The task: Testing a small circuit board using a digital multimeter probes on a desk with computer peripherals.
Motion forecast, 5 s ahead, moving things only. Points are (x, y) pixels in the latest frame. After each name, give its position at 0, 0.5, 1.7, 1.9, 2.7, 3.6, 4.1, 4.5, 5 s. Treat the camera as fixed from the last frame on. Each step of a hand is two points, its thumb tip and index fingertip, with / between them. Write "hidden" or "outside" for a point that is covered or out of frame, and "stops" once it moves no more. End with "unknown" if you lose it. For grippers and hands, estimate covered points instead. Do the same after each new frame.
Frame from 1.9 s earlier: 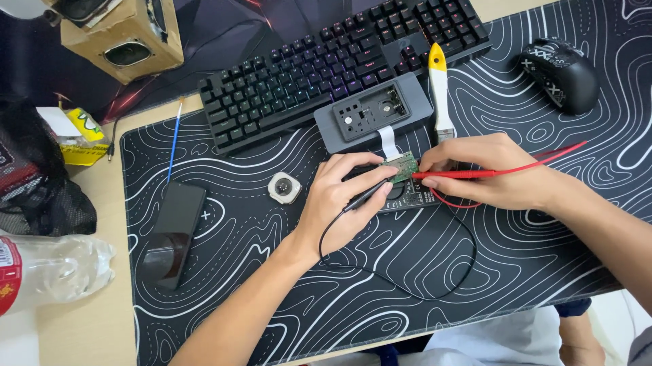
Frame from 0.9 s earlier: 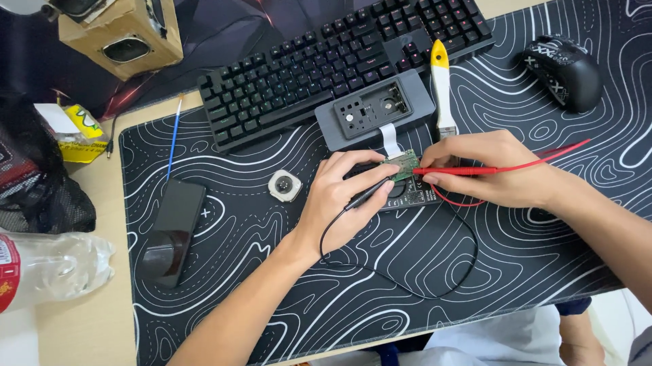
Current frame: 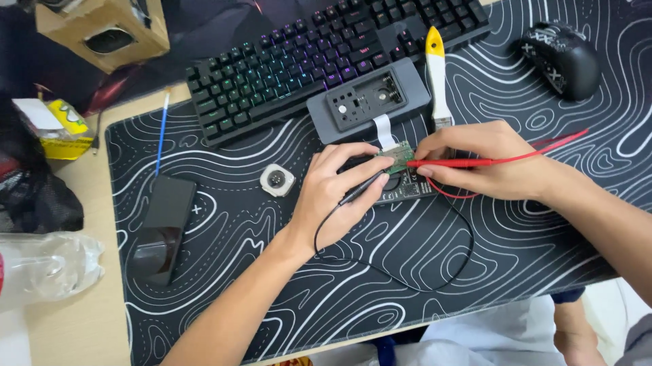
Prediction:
red multimeter probe: (450, 163) (452, 159) (450, 154) (449, 154) (451, 150) (451, 147) (449, 149) stops
right hand: (427, 175)/(416, 159) (424, 169)/(419, 152) (418, 158)/(408, 152) (418, 157)/(406, 152) (427, 161)/(414, 152) (427, 161)/(411, 150) (423, 163)/(408, 152) stops

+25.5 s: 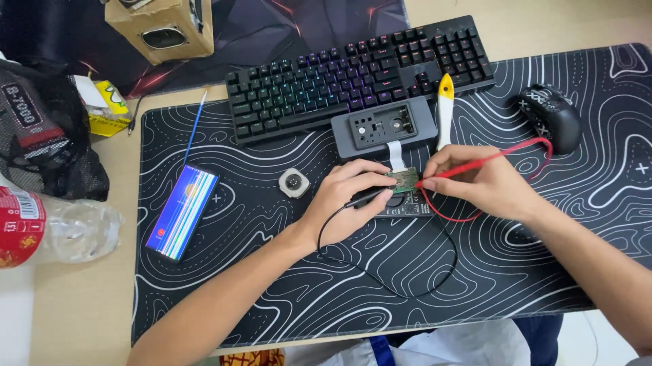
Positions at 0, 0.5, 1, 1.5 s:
red multimeter probe: (451, 172) (437, 159) (427, 160) (427, 158)
left hand: (389, 194)/(395, 185) (386, 192)/(394, 184) (388, 197)/(396, 191) (362, 190)/(380, 185)
right hand: (426, 186)/(424, 181) (433, 167)/(432, 174) (428, 169)/(428, 183) (441, 159)/(440, 172)

